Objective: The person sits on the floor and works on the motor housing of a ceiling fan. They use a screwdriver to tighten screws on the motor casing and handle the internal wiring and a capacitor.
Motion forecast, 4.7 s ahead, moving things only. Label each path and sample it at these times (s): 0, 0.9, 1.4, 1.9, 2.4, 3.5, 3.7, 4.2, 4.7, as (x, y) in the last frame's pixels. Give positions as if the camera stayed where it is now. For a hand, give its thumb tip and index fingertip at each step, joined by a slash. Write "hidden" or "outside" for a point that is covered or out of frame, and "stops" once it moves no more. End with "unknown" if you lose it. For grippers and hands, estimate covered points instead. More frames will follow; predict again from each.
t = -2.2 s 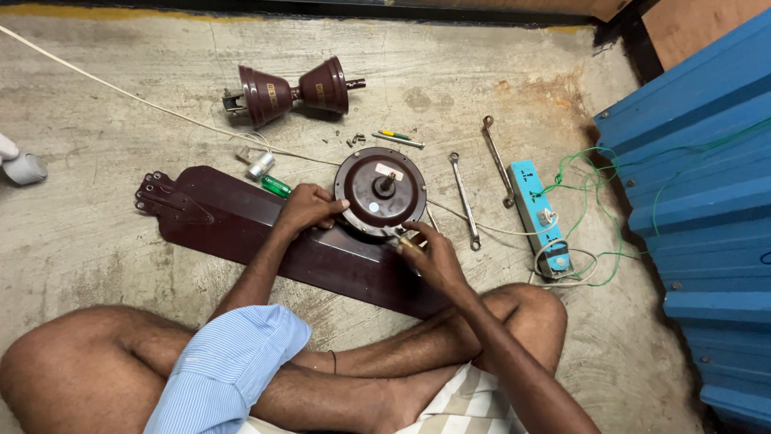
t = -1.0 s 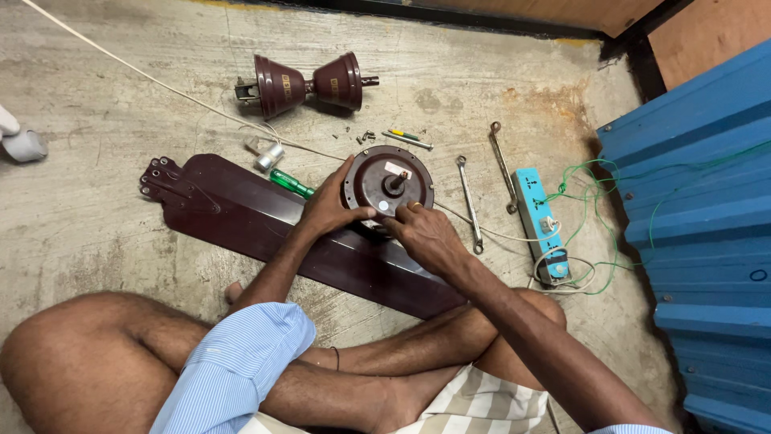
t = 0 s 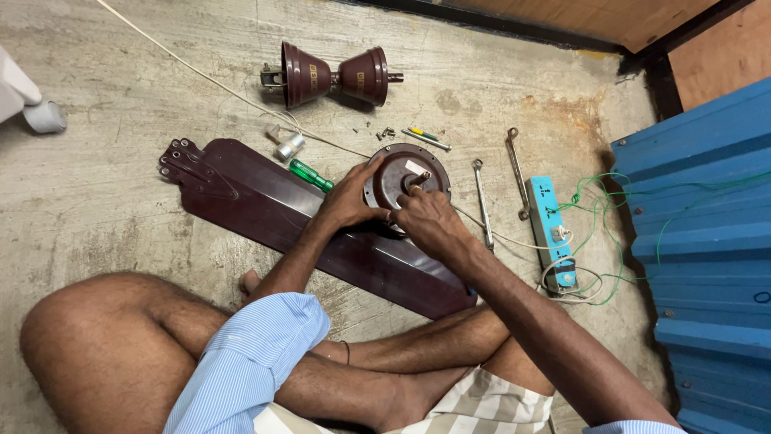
amber-handled screwdriver: hidden hidden hidden hidden (480, 238) (471, 230) (465, 229) stops
left hand: (393, 220)/(381, 154) (389, 219)/(381, 155) (390, 217)/(378, 158) (383, 207)/(382, 165) (405, 197)/(404, 188) (438, 236)/(441, 224) (441, 235)/(442, 225) (436, 232)/(438, 224) (435, 232)/(436, 225)
right hand: (409, 213)/(396, 213) (390, 216)/(394, 217) (387, 231)/(397, 231) (377, 219)/(390, 216) (473, 240)/(482, 228) (473, 235)/(479, 222) (468, 235)/(471, 221) (459, 231)/(458, 218) (450, 219)/(466, 215)

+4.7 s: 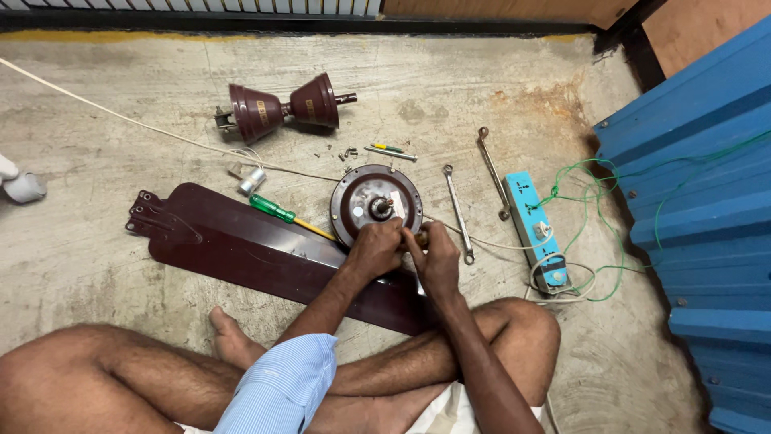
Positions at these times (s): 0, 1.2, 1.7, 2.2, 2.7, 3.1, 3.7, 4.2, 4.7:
amber-handled screwdriver: (417, 239) hidden hidden hidden hidden (449, 231) (428, 255) hidden hidden
left hand: (400, 245)/(400, 237) (403, 247)/(400, 235) (403, 247)/(396, 237) (395, 250)/(392, 233) (395, 256)/(391, 241) (381, 255)/(375, 242) (401, 260)/(403, 248) (398, 262)/(399, 243) (398, 259)/(396, 244)
right hand: (406, 232)/(421, 225) (414, 236)/(428, 233) (422, 242)/(417, 234) (414, 234)/(422, 236) (399, 246)/(412, 238) (440, 234)/(449, 233) (421, 260)/(427, 249) (419, 248)/(418, 245) (412, 246)/(415, 249)

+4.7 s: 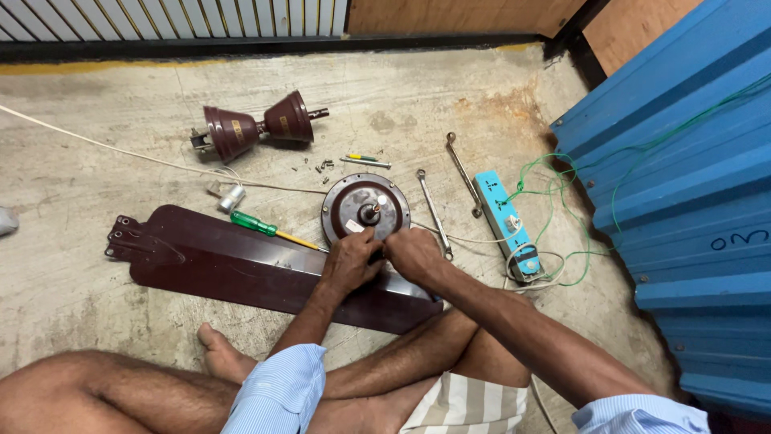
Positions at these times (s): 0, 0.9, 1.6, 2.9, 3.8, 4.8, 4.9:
maroon round fan motor housing: (365, 216) (372, 212) (381, 219) (378, 233) (361, 217) (382, 211) (380, 212)
amber-handled screwdriver: hidden hidden (453, 238) (432, 233) (402, 260) hidden hidden
left hand: (381, 263)/(378, 249) (380, 260)/(379, 243) (355, 250)/(357, 243) (335, 224)/(338, 246) (358, 192)/(326, 177) (401, 174)/(391, 162) (401, 176)/(391, 164)
right hand: (393, 250)/(397, 253) (381, 256)/(390, 251) (446, 240)/(448, 235) (418, 234)/(419, 225) (409, 241)/(396, 254) (411, 212)/(414, 224) (407, 213)/(410, 229)

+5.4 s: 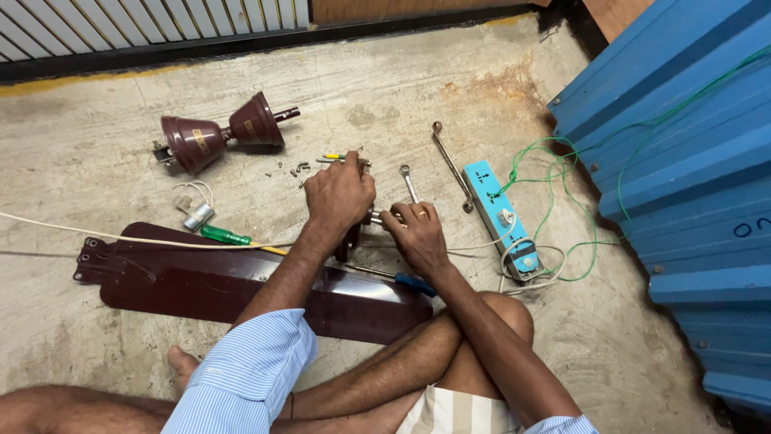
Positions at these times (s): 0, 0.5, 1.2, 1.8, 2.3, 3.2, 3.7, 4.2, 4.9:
maroon round fan motor housing: (351, 221) (350, 221) (346, 220) (336, 212) (325, 218) (337, 211) (326, 214) stops
amber-handled screwdriver: hidden hidden hidden (393, 230) (399, 218) (365, 248) (330, 259) (313, 253) hidden
left hand: (366, 177)/(353, 163) (368, 180)/(356, 165) (369, 184)/(362, 164) (343, 178)/(329, 159) (293, 187)/(283, 183) (306, 210)/(291, 182) (317, 272)/(315, 249) (318, 263)/(316, 251) (316, 263)/(313, 255)
right hand: (381, 227)/(385, 210) (383, 230)/(386, 217) (381, 221)/(382, 238) (393, 239)/(405, 201) (397, 226)/(401, 221) (367, 259)/(374, 238) (332, 265)/(338, 244) (312, 261)/(313, 237) (309, 277)/(293, 260)

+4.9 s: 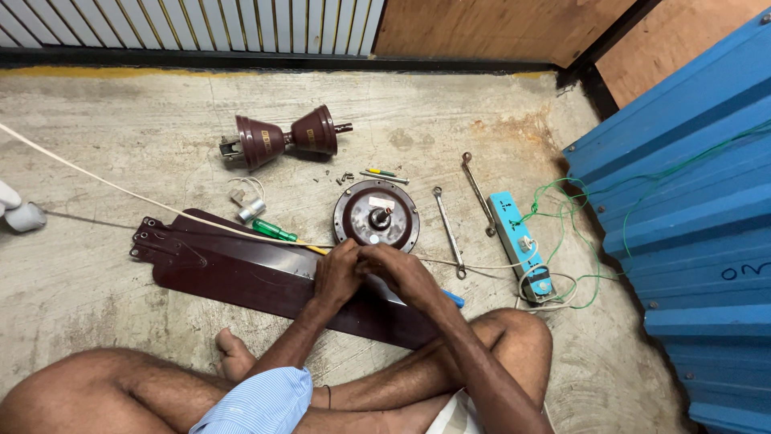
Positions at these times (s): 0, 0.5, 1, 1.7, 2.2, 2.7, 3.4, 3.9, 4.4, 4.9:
amber-handled screwdriver: hidden hidden hidden hidden (453, 252) (435, 243) (446, 252) (441, 239) (432, 234) (422, 224)
left hand: (365, 262)/(363, 255) (359, 251)/(357, 234) (373, 246)/(386, 184) (384, 250)/(385, 187) (379, 237)/(344, 192) (375, 243)/(346, 198) (329, 241)/(327, 220) (392, 245)/(373, 202) (391, 249)/(382, 177) (389, 250)/(385, 179)
right hand: (371, 270)/(361, 253) (376, 269)/(373, 259) (378, 260)/(366, 254) (383, 273)/(378, 257) (450, 248)/(466, 234) (435, 246)/(444, 229) (445, 252)/(457, 242) (444, 238)/(453, 228) (427, 237)/(432, 223) (410, 215)/(411, 231)

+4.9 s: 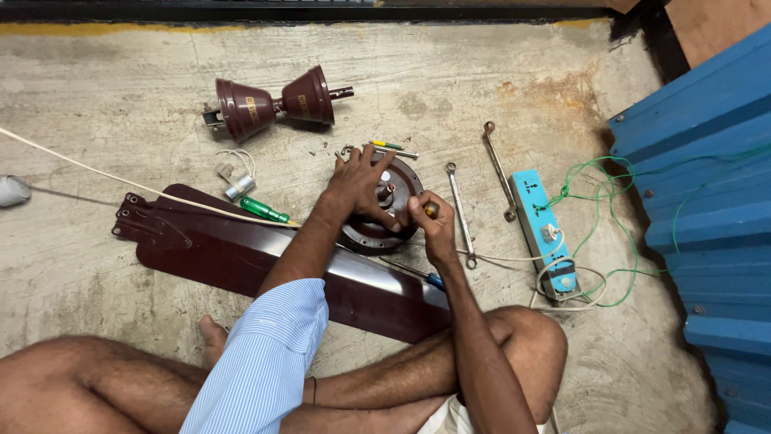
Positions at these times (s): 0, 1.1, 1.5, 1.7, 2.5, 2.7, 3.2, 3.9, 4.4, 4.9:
amber-handled screwdriver: (429, 210) (422, 210) (455, 210) (478, 226) (422, 238) (418, 238) (419, 234) (413, 232) (415, 232) (410, 225)
left hand: (392, 235)/(392, 151) (406, 218)/(363, 156) (400, 204)/(338, 166) (395, 212)/(330, 170) (395, 219)/(366, 162) stops
right hand: (415, 200)/(417, 217) (453, 185)/(438, 204) (483, 187)/(474, 198) (506, 209)/(493, 217) (447, 219)/(440, 235) (439, 221)/(433, 236) (443, 219)/(437, 234) (427, 218)/(422, 235) (430, 216)/(425, 232) (421, 207)/(424, 228)

